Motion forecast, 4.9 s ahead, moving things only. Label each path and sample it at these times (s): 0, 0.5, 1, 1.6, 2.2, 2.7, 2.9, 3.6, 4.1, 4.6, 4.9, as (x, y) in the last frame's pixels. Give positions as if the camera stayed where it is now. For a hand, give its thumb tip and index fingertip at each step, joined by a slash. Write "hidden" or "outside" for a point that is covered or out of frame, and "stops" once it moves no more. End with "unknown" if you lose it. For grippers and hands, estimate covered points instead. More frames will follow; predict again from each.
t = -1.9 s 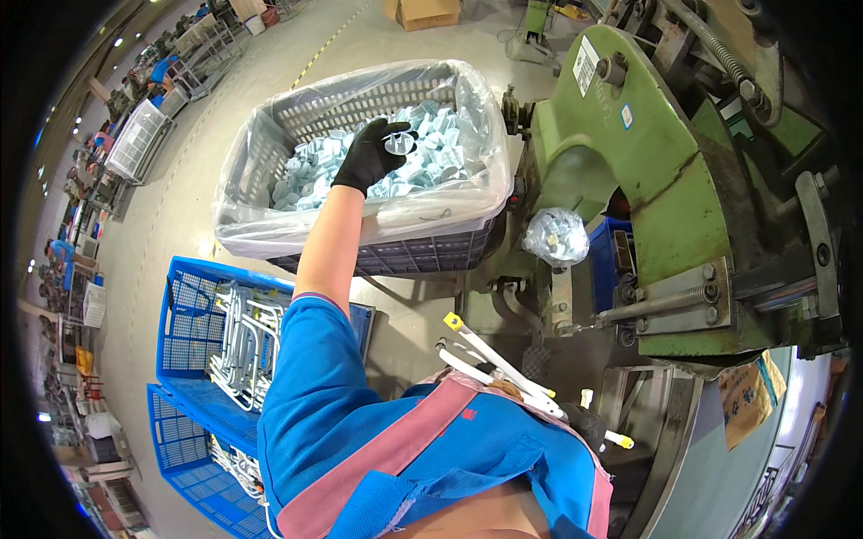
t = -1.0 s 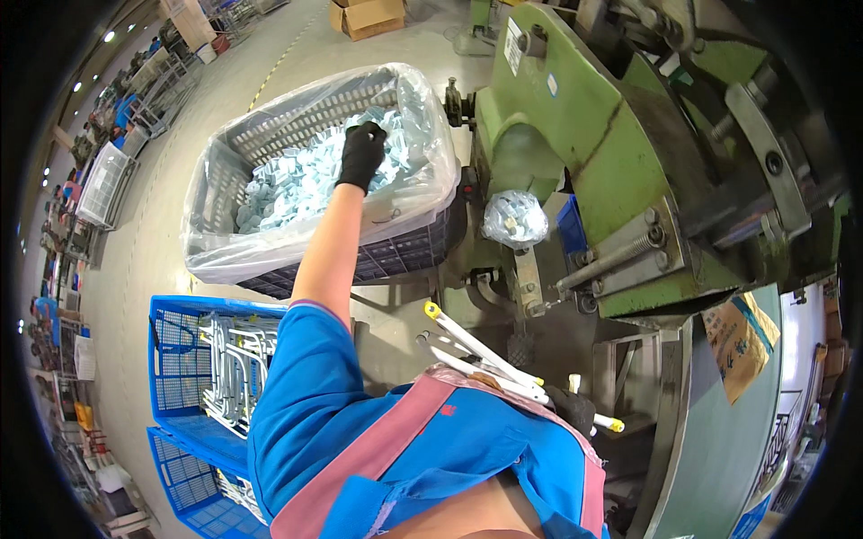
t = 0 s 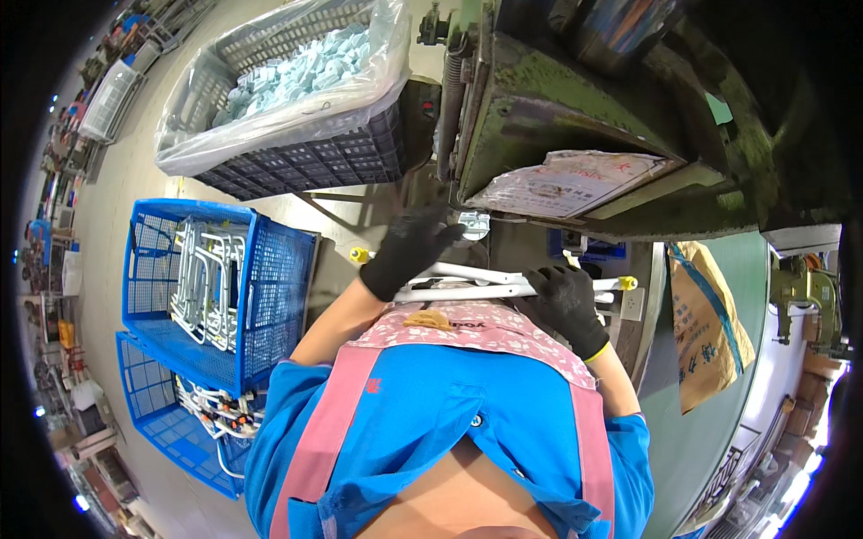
white folding tube frame with yellow tips: (485, 283) (464, 235) (460, 229) (462, 224) (471, 227) (460, 223) (468, 226) (478, 229) (477, 230) (470, 234) (461, 231)
pale blue round hinge cap: hidden hidden hidden hidden hidden (432, 263) (425, 236) (467, 221) (468, 226) (468, 230) (475, 234)
left hand: (457, 232)/(449, 212) (375, 232)/(373, 212) (371, 210)/(369, 199) (369, 203)/(366, 193) (438, 272)/(434, 256) (439, 258)/(451, 239) (420, 228)/(430, 210) (492, 230)/(471, 190) (507, 241)/(480, 205) (432, 218)/(427, 191) (402, 194)/(405, 185)
right hand: (524, 294)/(528, 274) (514, 246)/(506, 219) (501, 241)/(502, 217) (504, 235)/(494, 205) (522, 249)/(528, 226) (510, 252)/(523, 230) (509, 255)/(524, 237) (503, 251)/(514, 239) (506, 251)/(516, 239) (506, 255)/(525, 235) (513, 254)/(530, 240)

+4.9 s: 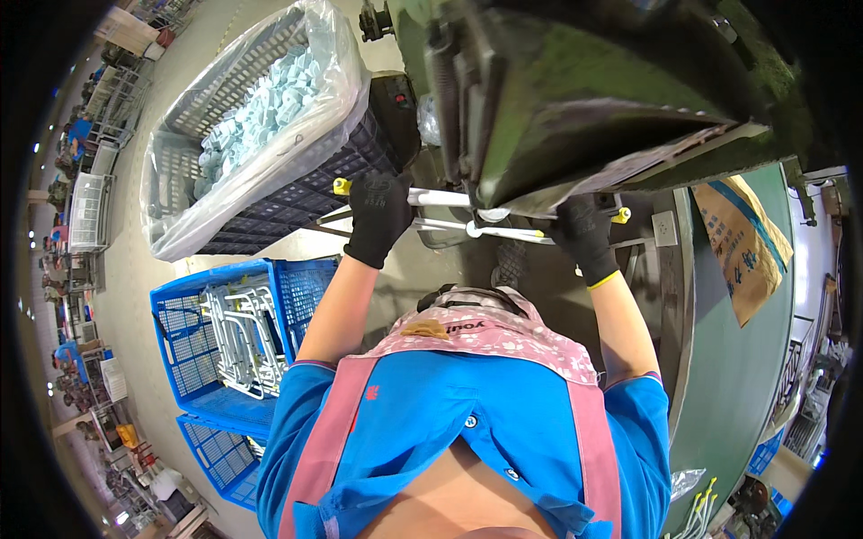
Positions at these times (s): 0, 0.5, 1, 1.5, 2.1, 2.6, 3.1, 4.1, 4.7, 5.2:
white folding tube frame with yellow tips: (479, 213) (485, 208) (484, 206) (480, 292) (449, 394) (409, 499) outside (521, 536) (497, 531) hidden
pale blue plastic hinge base: hidden (499, 208) (497, 207) (472, 304) hidden hidden outside (512, 514) hidden hidden
pale blue round hinge cap: (494, 212) (500, 198) (497, 199) (468, 292) hidden hidden outside (510, 511) hidden hidden
left hand: (407, 196)/(407, 186) (414, 196)/(405, 193) (411, 191)/(407, 179) (454, 315)/(454, 292) (512, 410)/(509, 417) (486, 507)/(485, 511) outside (516, 506)/(514, 510) (492, 525)/(489, 527) (387, 511)/(377, 510)
right hand: (537, 219)/(549, 200) (541, 215)/(548, 188) (540, 212)/(549, 187) (527, 297)/(529, 271) (511, 259)/(508, 262) (404, 407)/(403, 399) outside (386, 510)/(387, 496) (418, 447)/(420, 439) (395, 383)/(402, 375)

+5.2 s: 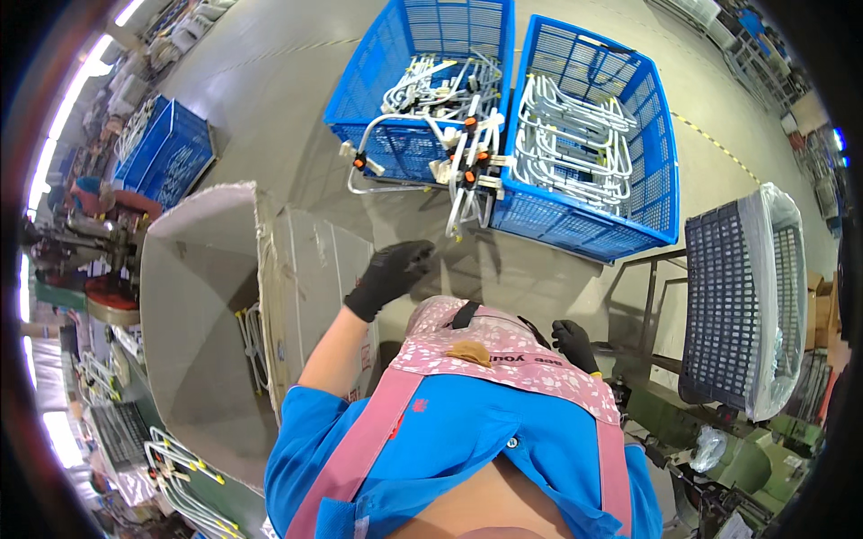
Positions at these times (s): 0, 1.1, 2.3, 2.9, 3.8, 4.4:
white bent tube with orange clamp: (391, 121) (426, 117) (433, 264) (340, 194) (551, 333) (633, 409)
white U-shaped tube with yellow tips: hidden hidden (567, 189) (626, 150) (577, 467) (596, 472)
left hand: (428, 265)/(427, 246) (465, 108)/(466, 116) (455, 177)/(440, 179) (347, 152)/(335, 144) (573, 383)/(603, 362) (652, 423)/(659, 432)
right hand: (554, 324)/(552, 328) (583, 291)/(580, 299) (580, 210)/(588, 208) (642, 181)/(653, 191) (633, 510)/(618, 513) (593, 513)/(598, 516)

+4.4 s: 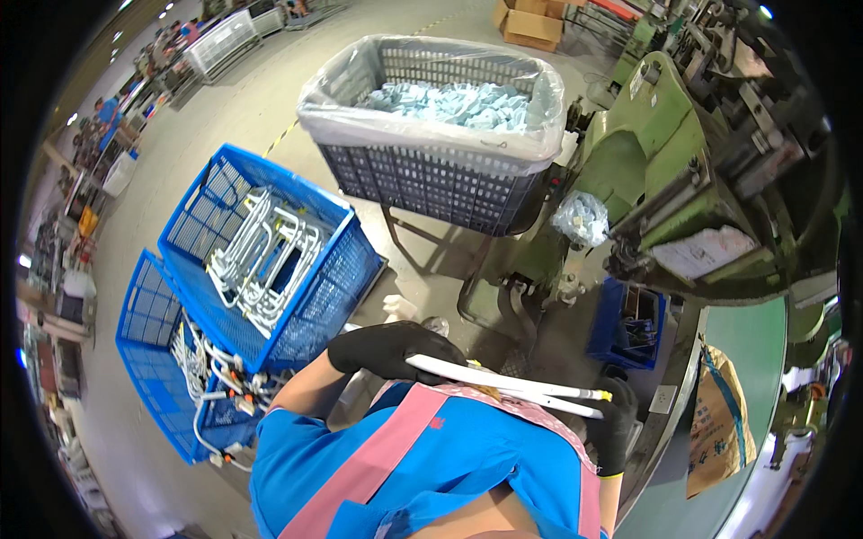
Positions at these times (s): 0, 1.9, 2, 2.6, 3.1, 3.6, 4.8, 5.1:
white bent tube with orange clamp: (445, 368) (491, 316) (494, 317) (525, 326) (552, 360) (569, 335) (545, 284) (539, 288)
white U-shaped tube with yellow tips: (533, 398) (469, 290) (466, 288) (499, 320) (528, 358) (532, 346) (535, 301) (547, 286)
pale blue plastic hinge base: hidden hidden hidden (571, 241) (587, 287) stops
left hand: (435, 383)/(461, 364) (439, 125)/(436, 124) (439, 120)/(437, 118) (558, 247)/(567, 238) (580, 300)/(590, 277) (497, 288)/(496, 270) (482, 274)/(484, 262) (484, 264)/(483, 259)
right hand: (587, 406)/(594, 402) (509, 372)/(513, 368) (509, 371)/(513, 367) (537, 368)/(542, 369) (577, 400)/(580, 394) (596, 372)/(599, 364) (606, 328)/(602, 314) (613, 331)/(613, 313)

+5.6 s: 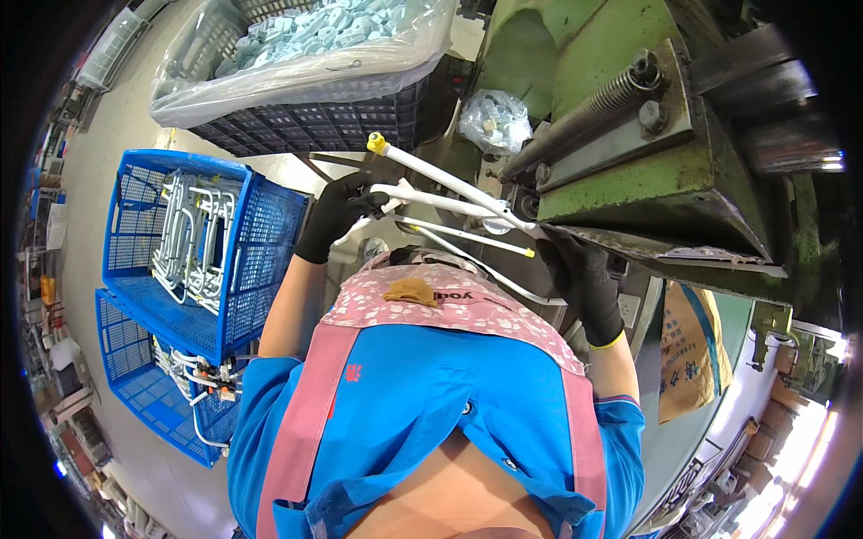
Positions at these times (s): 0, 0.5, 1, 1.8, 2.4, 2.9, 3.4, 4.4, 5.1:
white bent tube with orange clamp: (452, 205) (461, 207) (462, 206) (478, 200) (484, 200) (493, 205) (506, 219) (500, 212) (499, 210)
white U-shaped tube with yellow tips: (479, 198) (488, 197) (484, 225) (484, 211) (490, 218) (493, 218) (500, 216) (484, 199) (489, 199)
pale blue round hinge cap: hidden hidden hidden hidden (480, 191) (483, 191) (497, 207) (495, 200) (512, 209)
left hand: (382, 199)/(385, 187) (383, 200)/(384, 186) (360, 194)/(365, 186) (431, 267)/(437, 262) (474, 214)/(478, 171) (481, 211)/(486, 175) (497, 235)/(505, 187) (412, 185)/(424, 169) (431, 183)/(436, 175)
right hand: (549, 253)/(548, 235) (542, 264)/(542, 233) (494, 291)/(498, 267) (487, 242)/(528, 214) (489, 241)/(522, 211) (497, 241)/(520, 216) (512, 253)/(542, 217) (542, 233)/(551, 213) (547, 241)/(559, 234)

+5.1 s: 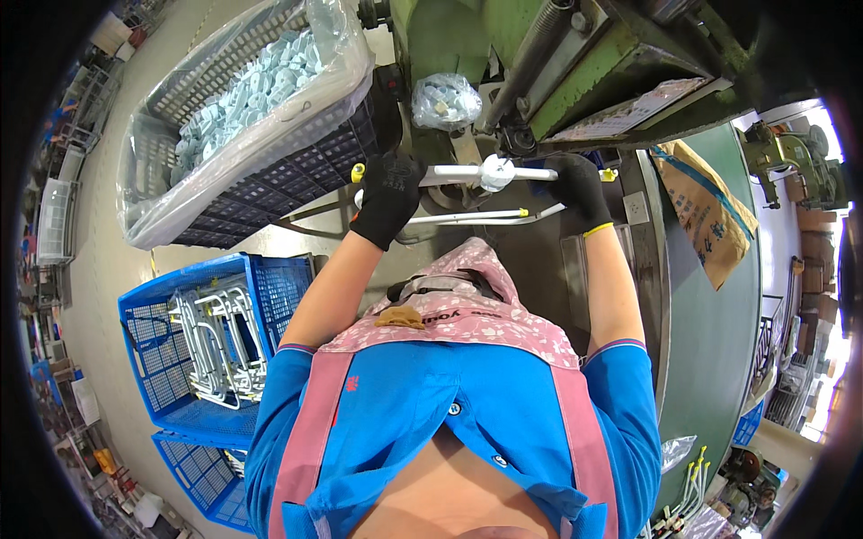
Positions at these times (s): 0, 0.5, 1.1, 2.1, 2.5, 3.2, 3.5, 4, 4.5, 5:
white bent tube with orange clamp: (485, 175) (481, 179) (494, 214) (472, 256) (455, 274) (463, 274) (459, 274) (497, 259) (513, 235) (478, 192)
white U-shaped tube with yellow tips: (472, 170) (467, 171) (478, 210) (456, 272) (428, 260) (447, 259) (429, 258) (473, 250) (495, 227) (459, 183)
pale blue plastic hinge base: (495, 179) (495, 181) (470, 219) (336, 247) hidden hidden hidden hidden hidden hidden
pale blue round hinge cap: (496, 168) (494, 171) (465, 207) (338, 250) hidden hidden hidden hidden hidden hidden
pale blue plastic hinge base: hidden hidden hidden hidden hidden hidden (329, 68) (491, 175) (480, 178) (485, 173)
left hand: (417, 181)/(417, 172) (417, 183)/(418, 170) (451, 231)/(458, 185) (319, 247)/(316, 244) (253, 200)/(250, 198) (293, 102)/(288, 87) (342, 84)/(332, 54) (500, 183)/(492, 162) (486, 192)/(462, 176) (393, 210)/(380, 195)
right hand: (539, 181)/(546, 171) (536, 186)/(544, 171) (533, 215)/(536, 194) (562, 252)/(554, 240) (524, 274)/(515, 265) (530, 312)/(530, 304) (520, 296)/(520, 282) (547, 262)/(543, 247) (563, 227)/(557, 206) (535, 180)/(526, 155)

